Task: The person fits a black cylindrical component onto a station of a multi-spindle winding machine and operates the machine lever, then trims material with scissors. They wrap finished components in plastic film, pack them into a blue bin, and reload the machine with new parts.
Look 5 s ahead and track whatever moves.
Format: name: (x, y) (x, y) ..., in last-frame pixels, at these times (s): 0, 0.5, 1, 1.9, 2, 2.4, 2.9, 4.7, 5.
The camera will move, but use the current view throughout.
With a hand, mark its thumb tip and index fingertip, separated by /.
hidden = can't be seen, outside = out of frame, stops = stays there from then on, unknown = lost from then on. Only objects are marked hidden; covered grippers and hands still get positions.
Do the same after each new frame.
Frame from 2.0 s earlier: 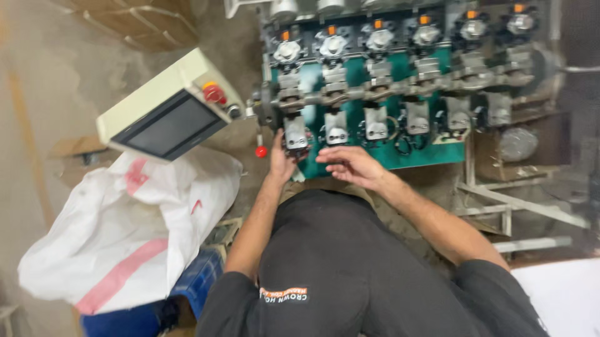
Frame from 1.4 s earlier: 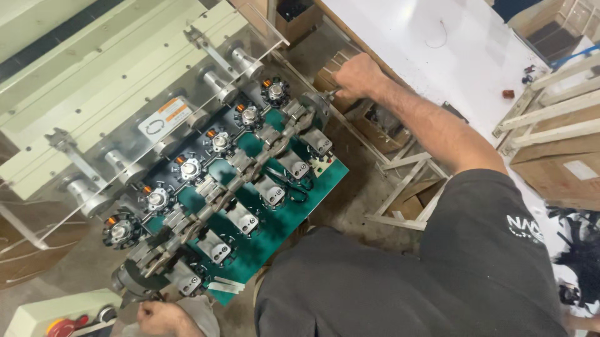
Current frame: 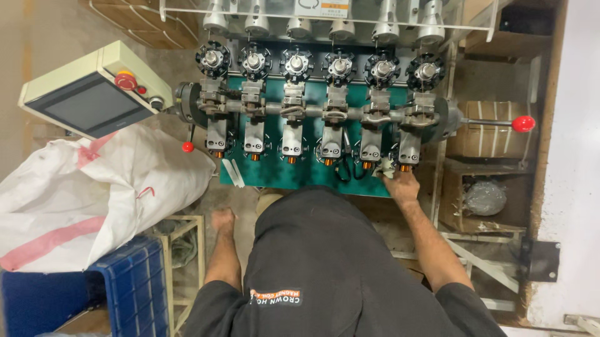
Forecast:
roll of white tape: hidden hidden (251, 177) (261, 213) (263, 208) (257, 202) (261, 204) (254, 201) (252, 204)
strip of white tape: hidden hidden hidden hidden (258, 186) (256, 175) stops
left hand: (225, 197)/(231, 200) (234, 183)/(243, 181) (247, 151)/(261, 164) (265, 194)/(266, 193) (269, 179)/(268, 175) (261, 152)/(259, 144) (272, 192)/(269, 191) (265, 195)/(261, 195) (221, 144)/(239, 137)
right hand: (377, 174)/(392, 175) (311, 166)/(307, 154) (256, 185)/(252, 180) (257, 193)/(262, 189) (260, 186)/(265, 185) (261, 181)/(261, 182) (263, 188)/(259, 181) (255, 192)/(254, 181) (251, 184)/(251, 185)

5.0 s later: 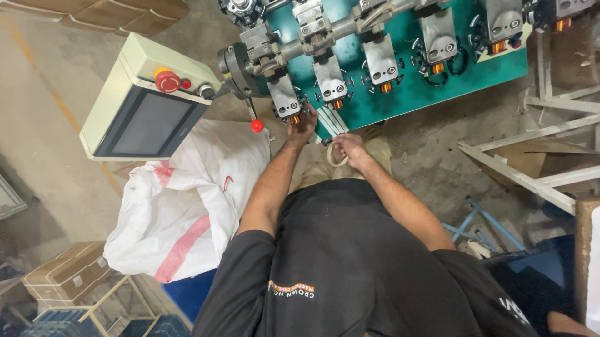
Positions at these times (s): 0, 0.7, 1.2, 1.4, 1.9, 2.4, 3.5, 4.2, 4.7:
roll of white tape: (337, 154) (339, 157) (341, 158) (333, 154) (329, 154) (332, 157) (382, 87) (378, 71) (378, 71)
black-handled scissors: (445, 64) (445, 64) (445, 64) (445, 64) (445, 64) (445, 64) (445, 64) (431, 116) outside
left hand: (284, 102)/(298, 85) (327, 120)/(320, 119) (323, 117)/(315, 114) (338, 142)/(334, 142) (312, 104)/(302, 95) (324, 130)/(320, 131) (279, 161)/(282, 174) (351, 120)/(353, 120) (512, 52)/(516, 42)
right hand: (328, 133)/(328, 134) (326, 138)/(326, 136) (334, 136)/(330, 137) (331, 140)/(322, 134) (322, 134)/(318, 135) (324, 143)/(324, 137) (391, 90)/(398, 76) (419, 116)/(426, 123) outside

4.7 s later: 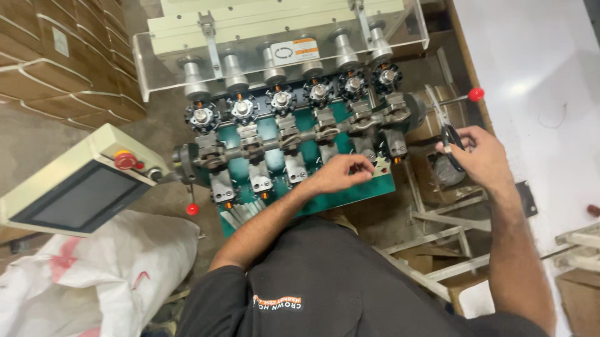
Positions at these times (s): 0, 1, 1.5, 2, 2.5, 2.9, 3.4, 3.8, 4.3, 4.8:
black-handled scissors: (446, 133) (422, 103) (412, 101) (381, 114) (386, 113) (349, 112) (365, 121) (370, 122) (370, 125) (364, 129)
left hand: (368, 176)/(371, 171) (365, 96)/(364, 92) (346, 96)/(338, 96) (326, 82)/(325, 82) (326, 108)/(327, 102) (296, 100)/(293, 104) (290, 93)/(290, 88) (285, 111)/(284, 109) (290, 121)/(295, 113) (293, 123)/(297, 107)
right hand: (441, 150)/(448, 141) (426, 115)/(426, 108) (413, 120)/(410, 109) (379, 127)/(379, 119) (386, 125)/(387, 119) (344, 125)/(346, 117) (367, 132)/(368, 126) (372, 134)/(371, 128) (372, 137)/(370, 131) (367, 141)/(365, 135)

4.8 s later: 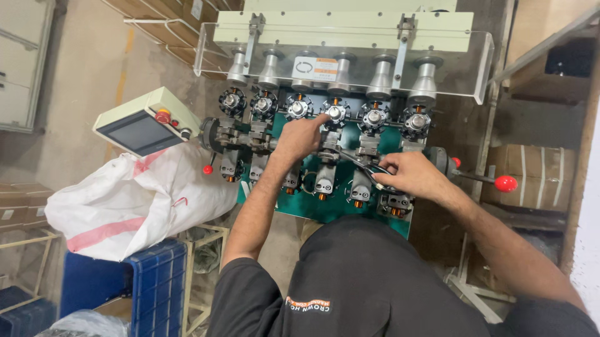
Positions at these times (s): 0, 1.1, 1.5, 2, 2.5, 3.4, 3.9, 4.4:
black-handled scissors: (367, 166) (303, 142) (323, 152) (282, 136) (282, 148) (243, 131) (246, 142) (327, 239)
left hand: (317, 133)/(327, 119) (305, 103)/(308, 101) (293, 130)/(298, 124) (273, 115)/(272, 115) (264, 110)/(267, 107) (247, 107)/(248, 105) (232, 118)/(236, 113) (217, 114)/(221, 109)
right hand: (376, 178)/(383, 171) (316, 156)/(330, 150) (336, 164)/(348, 157) (293, 148)/(306, 138) (299, 160)/(312, 153) (255, 142)/(268, 136) (263, 153)/(276, 146) (347, 252)/(349, 243)

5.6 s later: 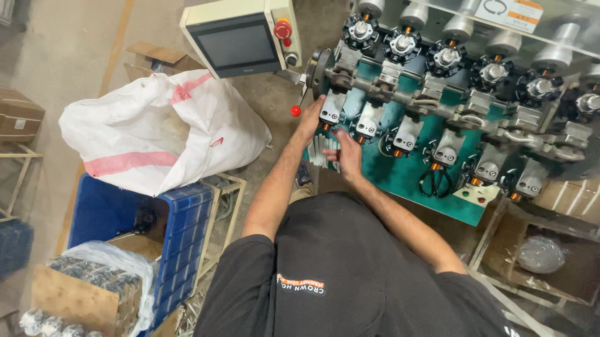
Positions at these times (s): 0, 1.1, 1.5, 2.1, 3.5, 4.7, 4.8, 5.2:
black stator with copper coil: (327, 122) (344, 150) (350, 158) (359, 167) (324, 161) (361, 151) stops
left hand: (325, 88)/(336, 95) (347, 137)/(353, 141) (347, 139)/(359, 148) (356, 144)/(365, 153) (333, 166)/(330, 147) (351, 126)/(357, 132) (353, 117)/(363, 121) (370, 119)/(374, 125)
right hand: (341, 133)/(335, 129) (370, 164)/(369, 160) (381, 167)/(379, 162) (375, 154)/(373, 147) (353, 171)/(358, 178) (369, 156)/(367, 154) (377, 153)/(374, 151) (388, 132)/(372, 136)

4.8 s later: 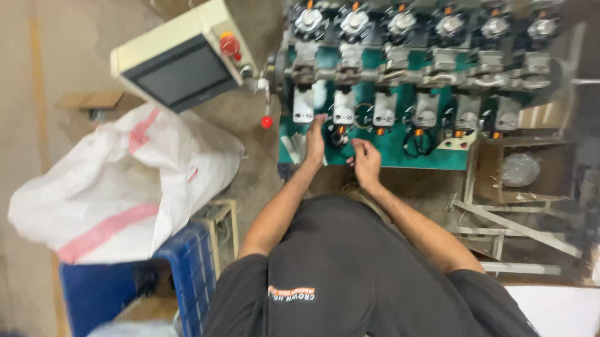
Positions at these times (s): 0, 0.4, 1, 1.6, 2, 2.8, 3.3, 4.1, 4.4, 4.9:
black stator with copper coil: (343, 120) (348, 126) (338, 143) (349, 157) (345, 146) (292, 169) (306, 161) (329, 181) (338, 140) (340, 135)
left hand: (319, 107)/(329, 107) (336, 104)/(341, 108) (333, 135)/(332, 130) (331, 132)/(344, 139) (331, 129)/(337, 127) (298, 165)/(295, 162) (320, 163)/(314, 145) (335, 176)/(341, 161) (331, 127)/(332, 127) (366, 109)/(374, 112)
right hand: (354, 135)/(349, 133) (358, 111)/(343, 120) (358, 147)/(356, 145) (355, 136)/(348, 129) (351, 133)/(348, 128) (320, 156)/(320, 159) (342, 160)/(346, 165) (335, 177)/(338, 171) (341, 137)/(344, 134) (401, 120)/(374, 128)

